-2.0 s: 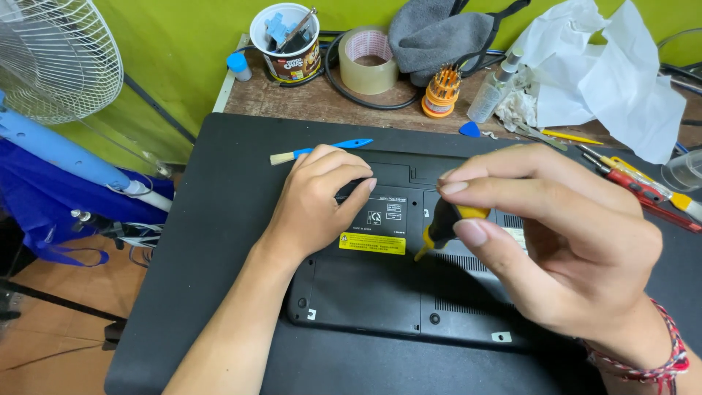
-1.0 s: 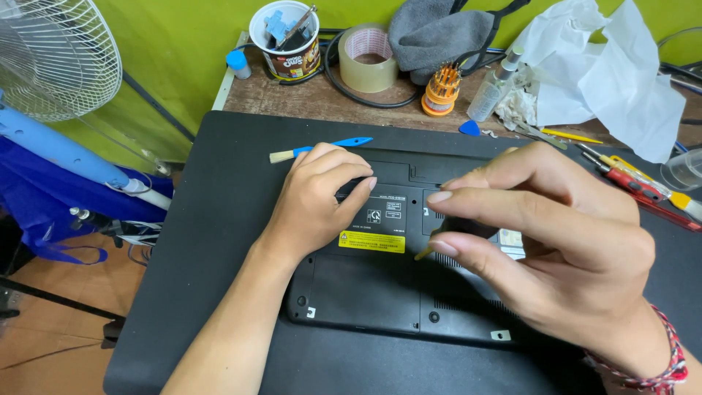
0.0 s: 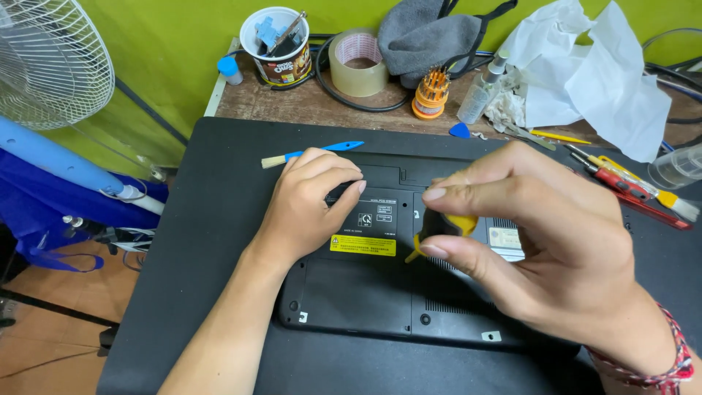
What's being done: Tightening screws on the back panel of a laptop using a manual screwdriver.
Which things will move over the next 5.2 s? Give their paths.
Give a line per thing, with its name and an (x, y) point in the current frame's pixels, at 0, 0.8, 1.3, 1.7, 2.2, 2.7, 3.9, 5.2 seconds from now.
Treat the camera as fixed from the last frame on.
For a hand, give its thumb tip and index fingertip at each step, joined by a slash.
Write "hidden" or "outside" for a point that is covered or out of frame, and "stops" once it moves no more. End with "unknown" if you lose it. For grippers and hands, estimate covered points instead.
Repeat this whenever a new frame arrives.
yellow and black screwdriver: (440, 228) (473, 220) outside outside outside outside (241, 260) (235, 248)
tiny black screw: hidden (409, 263) (596, 214) (667, 250) (660, 254) hidden hidden hidden
left hand: (362, 182)/(360, 181) (361, 184)/(361, 182) (408, 202)/(410, 200) (575, 256)/(574, 243) (570, 246)/(567, 234) (453, 208)/(458, 202) (288, 208)/(291, 194) (292, 208)/(294, 194)
right hand: (431, 243)/(439, 200) (466, 232)/(509, 164) outside outside outside outside (234, 280)/(246, 215) (226, 267)/(233, 211)

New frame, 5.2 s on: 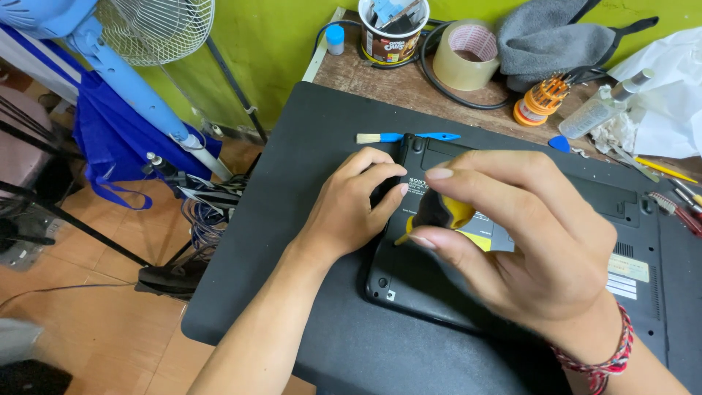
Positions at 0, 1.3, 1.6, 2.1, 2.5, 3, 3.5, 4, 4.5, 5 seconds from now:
yellow and black screwdriver: (434, 213) (430, 213) (420, 224) (433, 213) (440, 209) (438, 200) (431, 197) (434, 205) (438, 216) (440, 214)
right hand: (419, 229)/(441, 176) (448, 206)/(432, 174) (437, 232)/(433, 199) (451, 218)/(439, 186) (442, 216)/(439, 166) (435, 208)/(440, 168) (447, 209)/(443, 155) (454, 201)/(433, 179) (458, 212)/(430, 187) (460, 215)/(441, 189)

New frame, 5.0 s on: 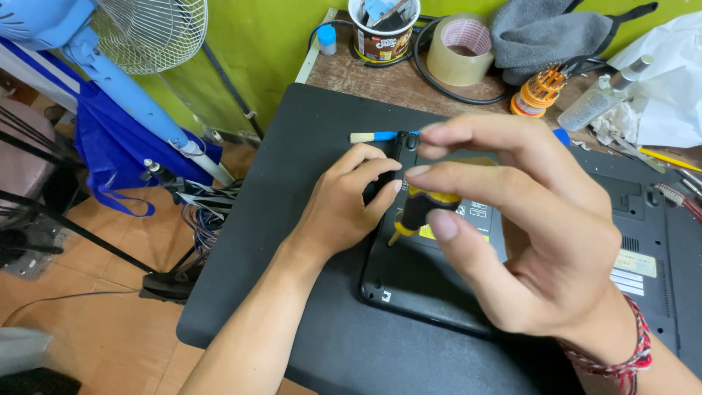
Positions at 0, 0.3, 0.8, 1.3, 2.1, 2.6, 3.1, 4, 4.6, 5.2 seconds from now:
yellow and black screwdriver: (419, 208) (417, 213) (425, 206) (415, 224) (414, 215) (433, 208) (409, 203) (567, 175) outside outside
tiny black screw: hidden hidden hidden hidden hidden hidden hidden (444, 220) (635, 266) outside
left hand: (394, 183)/(399, 168) (395, 182)/(399, 165) (393, 182)/(398, 165) (395, 184)/(399, 169) (394, 184)/(399, 166) (394, 184)/(399, 167) (391, 183)/(398, 172) (391, 186)/(394, 169) (566, 255)/(573, 244) outside
right hand: (439, 209)/(420, 183) (433, 219)/(415, 190) (414, 218)/(416, 178) (413, 231)/(405, 192) (425, 225)/(407, 182) (406, 234)/(423, 178) (410, 213)/(412, 167) (611, 180)/outside unknown

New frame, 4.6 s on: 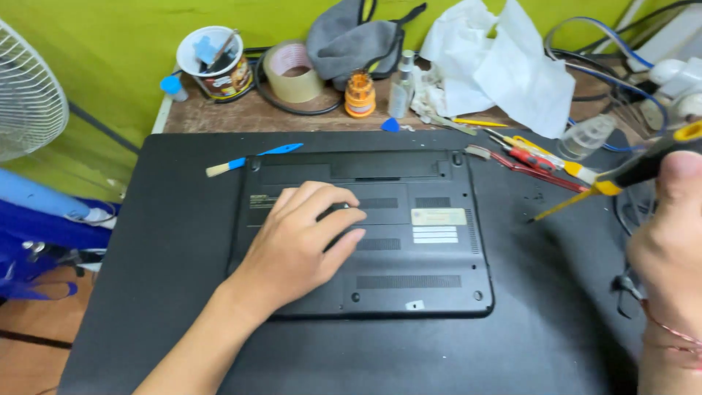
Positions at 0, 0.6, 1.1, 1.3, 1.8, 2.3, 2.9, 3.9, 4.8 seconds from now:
yellow and black screwdriver: (467, 181) (651, 183) (611, 165) (533, 152) (183, 219) (166, 263) (162, 272) (158, 275) (74, 315)
tiny black screw: (388, 228) (547, 221) hidden hidden hidden hidden hidden hidden hidden
left hand: (358, 231)/(357, 221) (504, 234)/(502, 219) (447, 212)/(461, 205) (367, 198)/(390, 188) (226, 203)/(224, 188) (235, 209)/(233, 191) stops

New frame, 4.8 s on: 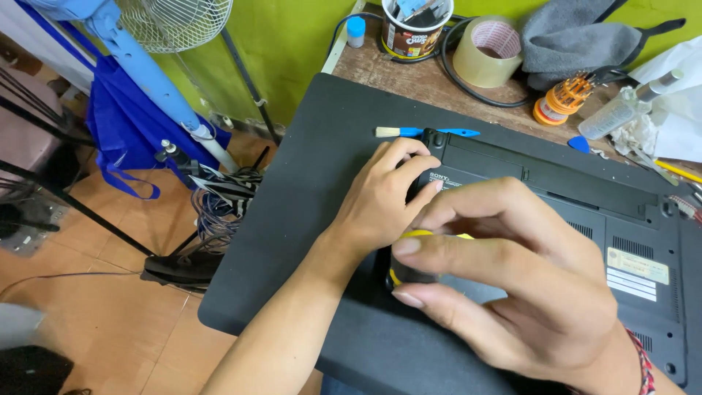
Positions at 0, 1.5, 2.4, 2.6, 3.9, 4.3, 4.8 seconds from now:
yellow and black screwdriver: (411, 267) (437, 271) (442, 267) (440, 272) (430, 268) (443, 274) (442, 279)
right hand: (411, 290)/(407, 245) (455, 279)/(447, 248) (448, 279)/(450, 242) (452, 286)/(453, 256) (456, 280)/(428, 241) (432, 293)/(440, 253) (437, 296)/(433, 253)

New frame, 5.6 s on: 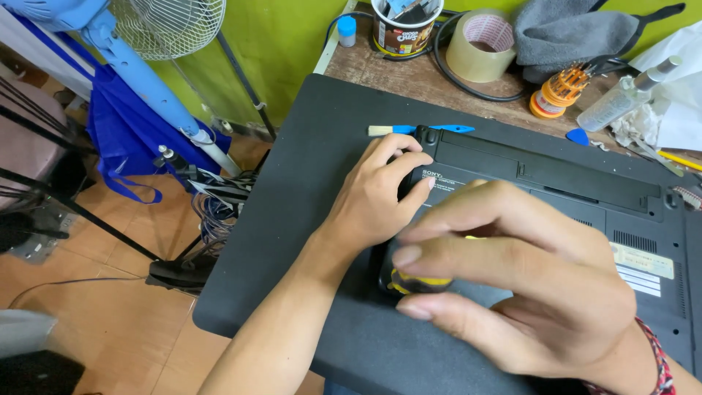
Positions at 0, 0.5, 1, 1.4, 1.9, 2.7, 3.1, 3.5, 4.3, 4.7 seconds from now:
yellow and black screwdriver: (418, 281) (407, 278) (410, 264) (412, 291) (411, 279) (425, 264) (413, 283) (412, 282) (601, 228) outside
tiny black screw: hidden hidden hidden hidden hidden hidden hidden hidden (461, 233) (674, 220)
left hand: (428, 179)/(428, 164) (428, 180)/(429, 165) (427, 188)/(429, 165) (427, 179)/(428, 164) (430, 182)/(428, 166) (428, 180)/(429, 163) (428, 178)/(429, 164) (430, 178)/(430, 163) (427, 173)/(430, 146) (446, 185)/(454, 179)
right hand: (414, 293)/(401, 246) (425, 291)/(398, 246) (416, 286)/(396, 242) (412, 303)/(389, 264) (440, 294)/(386, 249) (405, 289)/(423, 231) (405, 315)/(416, 268) (397, 313)/(410, 260) (596, 277)/(579, 190) outside

